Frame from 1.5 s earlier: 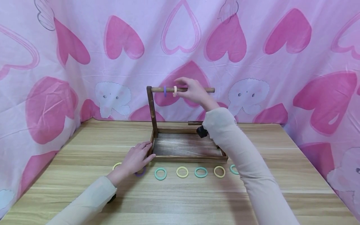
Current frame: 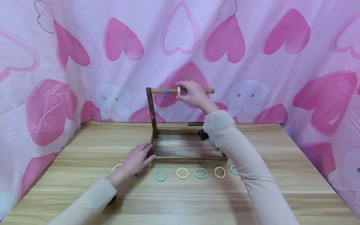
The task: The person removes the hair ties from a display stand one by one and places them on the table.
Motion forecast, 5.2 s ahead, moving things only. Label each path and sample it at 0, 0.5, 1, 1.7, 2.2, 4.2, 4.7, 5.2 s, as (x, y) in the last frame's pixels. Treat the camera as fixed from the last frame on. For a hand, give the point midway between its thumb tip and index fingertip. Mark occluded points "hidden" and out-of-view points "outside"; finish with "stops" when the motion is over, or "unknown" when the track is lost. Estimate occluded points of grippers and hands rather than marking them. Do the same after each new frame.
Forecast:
peach hair tie: (179, 91) (187, 91) (194, 90) (204, 90) (212, 91) (238, 113) (241, 121) (244, 128)
right hand: (176, 91) (184, 89) (191, 89) (201, 89) (209, 89) (236, 112) (240, 120) (244, 128)

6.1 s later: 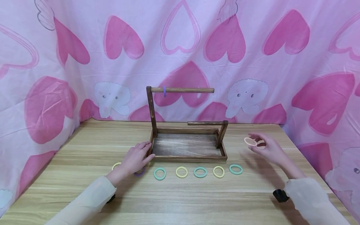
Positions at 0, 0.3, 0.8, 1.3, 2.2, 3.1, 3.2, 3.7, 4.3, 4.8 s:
peach hair tie: (250, 141) (253, 146) (253, 155) (252, 164) (251, 168) stops
right hand: (251, 141) (253, 146) (253, 156) (252, 164) (251, 169) (254, 138) (254, 135) (251, 121) (245, 105) unknown

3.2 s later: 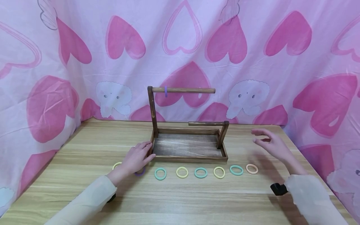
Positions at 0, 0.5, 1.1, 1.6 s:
right hand: (255, 136) (252, 121) (246, 106) unknown

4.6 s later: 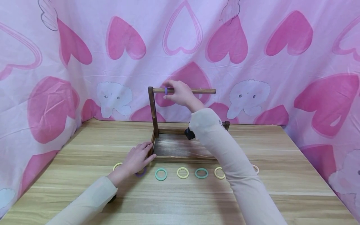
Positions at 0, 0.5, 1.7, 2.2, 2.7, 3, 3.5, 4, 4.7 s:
purple hair tie: (166, 91) (169, 91) (188, 92) (196, 91) (203, 91) (206, 91) (213, 92) (219, 92) (229, 102)
right hand: (162, 91) (165, 91) (185, 92) (193, 91) (200, 91) (203, 90) (210, 89) (217, 91) (226, 101)

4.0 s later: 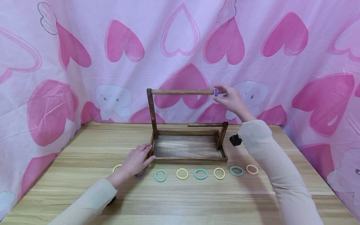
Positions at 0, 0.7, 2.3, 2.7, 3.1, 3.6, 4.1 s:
purple hair tie: (217, 93) (227, 102) (244, 122) (246, 129) (250, 132) (261, 141) (266, 152)
right hand: (214, 92) (224, 101) (242, 122) (245, 128) (248, 132) (260, 141) (266, 152)

